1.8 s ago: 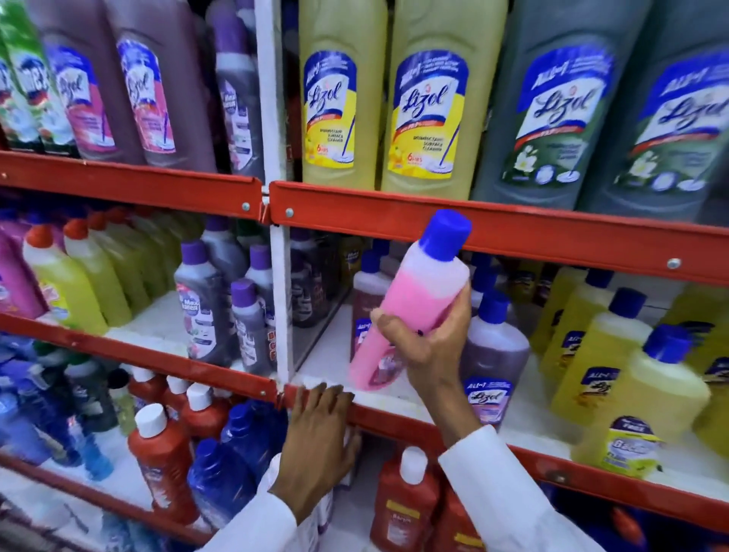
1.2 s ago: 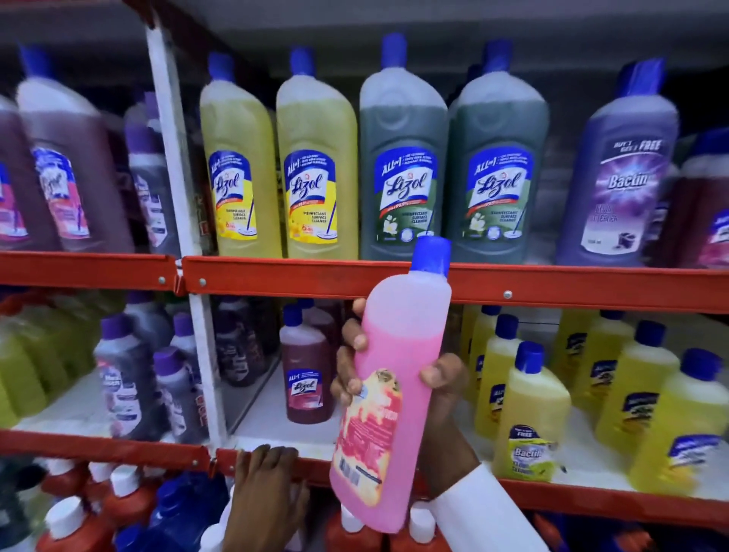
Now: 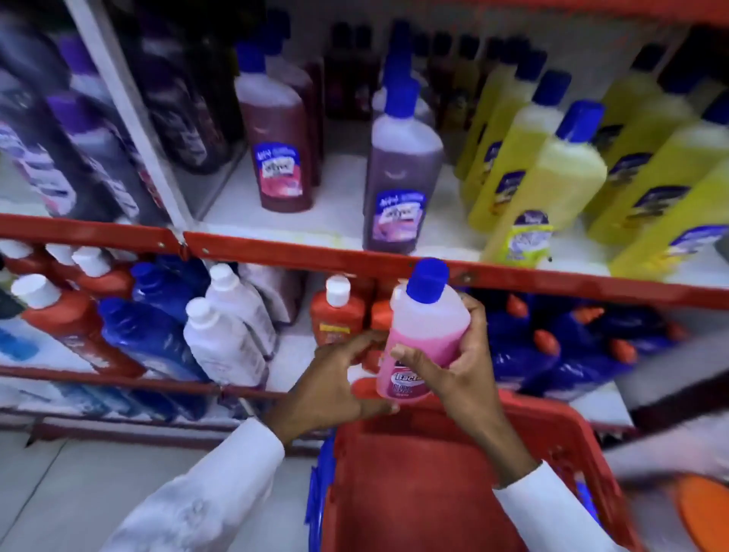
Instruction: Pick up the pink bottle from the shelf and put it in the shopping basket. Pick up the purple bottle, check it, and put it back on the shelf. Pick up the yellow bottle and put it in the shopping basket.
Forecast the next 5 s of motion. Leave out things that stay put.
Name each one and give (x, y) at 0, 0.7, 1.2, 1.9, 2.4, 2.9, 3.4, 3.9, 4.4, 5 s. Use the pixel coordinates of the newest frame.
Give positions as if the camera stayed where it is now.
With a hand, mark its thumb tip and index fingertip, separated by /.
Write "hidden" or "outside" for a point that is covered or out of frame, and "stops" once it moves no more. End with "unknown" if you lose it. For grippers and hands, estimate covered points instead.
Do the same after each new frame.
pink bottle with blue cap: (421, 336) (417, 450) (426, 451) stops
purple Lizol bottle: (401, 176) (401, 176) (401, 176) (400, 176) (482, 140) (514, 127) (477, 114) (408, 162) (394, 177) (401, 179)
left hand: (400, 405)/(399, 341) (406, 471)/(400, 448) (391, 403)/(402, 382) (349, 273)/(342, 257) (349, 278)/(341, 271) (352, 280)/(341, 270) (352, 273)/(346, 266) (351, 276)/(345, 267) (351, 276)/(346, 261) (459, 288)/(458, 260)
right hand: (394, 353)/(441, 294) (430, 470)/(424, 440) (449, 399)/(439, 386) (359, 189)/(429, 161) (518, 140)/(434, 93) (492, 177)/(458, 83) (403, 121)/(534, 80) (359, 158)/(441, 143) (350, 178)/(432, 147) (500, 217)/(591, 194)

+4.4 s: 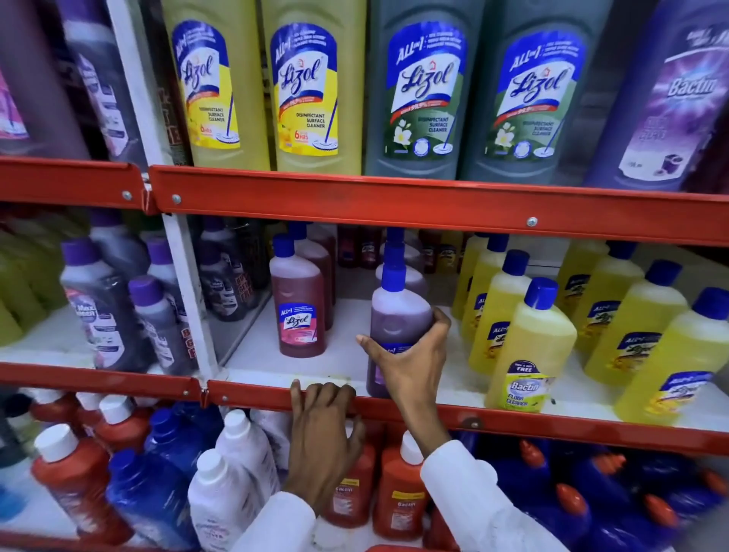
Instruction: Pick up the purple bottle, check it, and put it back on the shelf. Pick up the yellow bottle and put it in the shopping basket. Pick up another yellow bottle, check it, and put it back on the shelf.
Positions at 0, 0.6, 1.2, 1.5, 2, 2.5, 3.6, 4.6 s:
yellow Bactin bottle: (531, 351) (531, 348) (626, 361) (677, 381) (631, 357) (578, 476) outside hidden
yellow Lizol bottle: (678, 362) (678, 362) (678, 362) (678, 362) (678, 362) (678, 362) (678, 362) (696, 355)
left hand: (360, 423)/(355, 408) (466, 436)/(462, 405) (468, 448)/(468, 410) (471, 446)/(471, 410) (483, 449)/(470, 396) (608, 547)/(573, 496) outside (571, 453)/(571, 416)
right hand: (358, 335)/(426, 307) (494, 365)/(569, 345) (653, 366)/(586, 305) outside/(624, 304) (587, 344)/(664, 322) (576, 494)/(595, 437) outside (676, 363)/(723, 330)

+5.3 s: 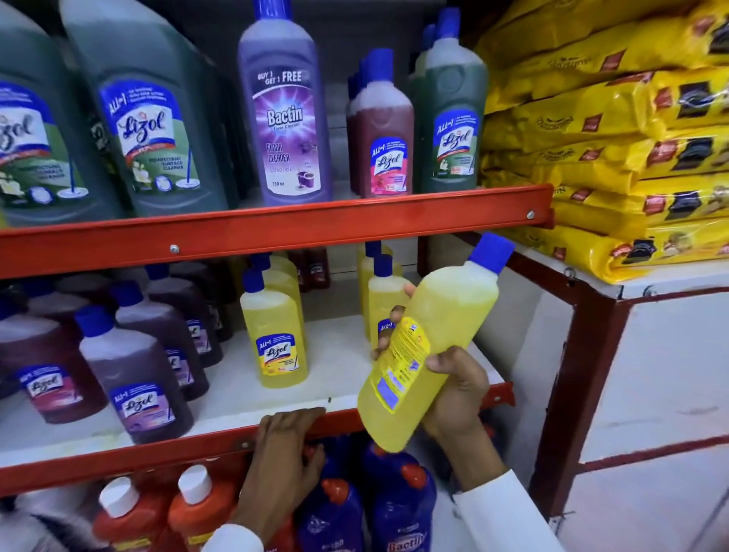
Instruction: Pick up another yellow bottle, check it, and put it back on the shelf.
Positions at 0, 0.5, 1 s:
yellow Lizol bottle: (431, 344) (422, 319) (399, 335)
right hand: (414, 359)/(388, 315) (383, 318)/(445, 300) (363, 338)/(423, 314)

